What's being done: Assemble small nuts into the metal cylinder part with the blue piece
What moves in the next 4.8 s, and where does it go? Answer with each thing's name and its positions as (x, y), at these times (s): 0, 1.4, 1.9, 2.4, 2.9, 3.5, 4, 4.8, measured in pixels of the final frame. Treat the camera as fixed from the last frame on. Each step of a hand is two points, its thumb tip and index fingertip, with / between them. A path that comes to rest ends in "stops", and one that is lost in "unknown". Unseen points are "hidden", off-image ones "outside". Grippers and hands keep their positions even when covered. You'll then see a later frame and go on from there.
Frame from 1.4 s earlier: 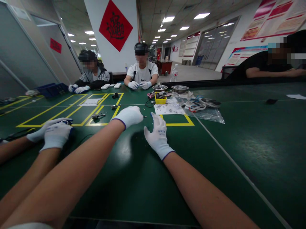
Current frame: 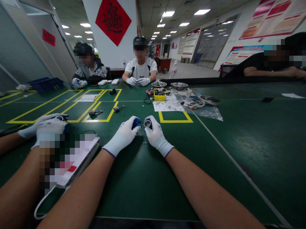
left hand: (138, 127)/(140, 124) (146, 127)/(143, 125) (147, 128)/(142, 128) (145, 130)/(141, 130) (144, 130)/(142, 129) (143, 129)/(139, 126) (142, 134)/(142, 132) (139, 130)/(142, 126)

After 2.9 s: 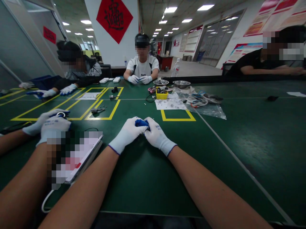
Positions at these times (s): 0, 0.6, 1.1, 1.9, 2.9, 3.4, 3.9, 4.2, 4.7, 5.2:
metal cylinder part with silver ring: (147, 126) (147, 124) (151, 121) (149, 122) (146, 122) (147, 124) (146, 125) stops
left hand: (147, 128)/(144, 127) (146, 127)/(142, 124) (144, 132)/(144, 130) (142, 128)/(144, 124) (142, 124)/(143, 121) (144, 123)/(143, 121) (143, 124)/(142, 124) (143, 124)/(142, 125) stops
right hand: (145, 130)/(143, 126) (145, 130)/(142, 124) (149, 125)/(148, 120) (147, 126)/(146, 121) (144, 127)/(144, 123) (144, 128)/(142, 123) stops

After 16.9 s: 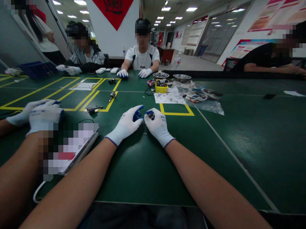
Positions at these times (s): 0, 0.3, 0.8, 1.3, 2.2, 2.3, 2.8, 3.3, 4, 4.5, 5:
left hand: (141, 119)/(143, 110) (142, 118)/(145, 111) (143, 118)/(145, 113) (145, 118)/(148, 114) (142, 117)/(145, 114) (142, 117)/(145, 113) (143, 117)/(146, 113) (142, 117)/(145, 113) (143, 116)/(146, 113) (143, 116)/(145, 112) (149, 119)/(150, 117)
right hand: (145, 115)/(146, 116) (145, 114)/(146, 116) (145, 114)/(146, 117) (147, 115)/(148, 118) (147, 113)/(147, 118) (148, 113)/(147, 119) (146, 113)/(146, 118) (146, 113)/(145, 117) (146, 114)/(145, 117) (151, 110)/(146, 115) unknown

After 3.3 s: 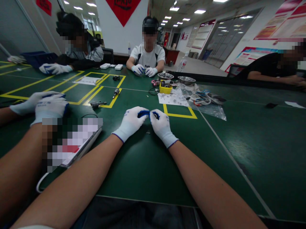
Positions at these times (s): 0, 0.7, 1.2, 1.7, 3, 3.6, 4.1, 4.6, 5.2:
metal cylinder part with silver ring: (155, 115) (155, 115) (153, 116) (157, 117) (152, 118) (151, 119) (150, 119) (149, 118) (162, 112)
left hand: (146, 115)/(149, 112) (147, 115)/(149, 112) (147, 115)/(149, 111) (153, 118)/(154, 116) (150, 119)/(151, 119) (149, 118)/(149, 121) (148, 119)/(148, 119) (148, 119)/(144, 115) (147, 123)/(152, 117)
right hand: (150, 112)/(148, 116) (150, 113)/(148, 116) (156, 109)/(150, 115) unknown

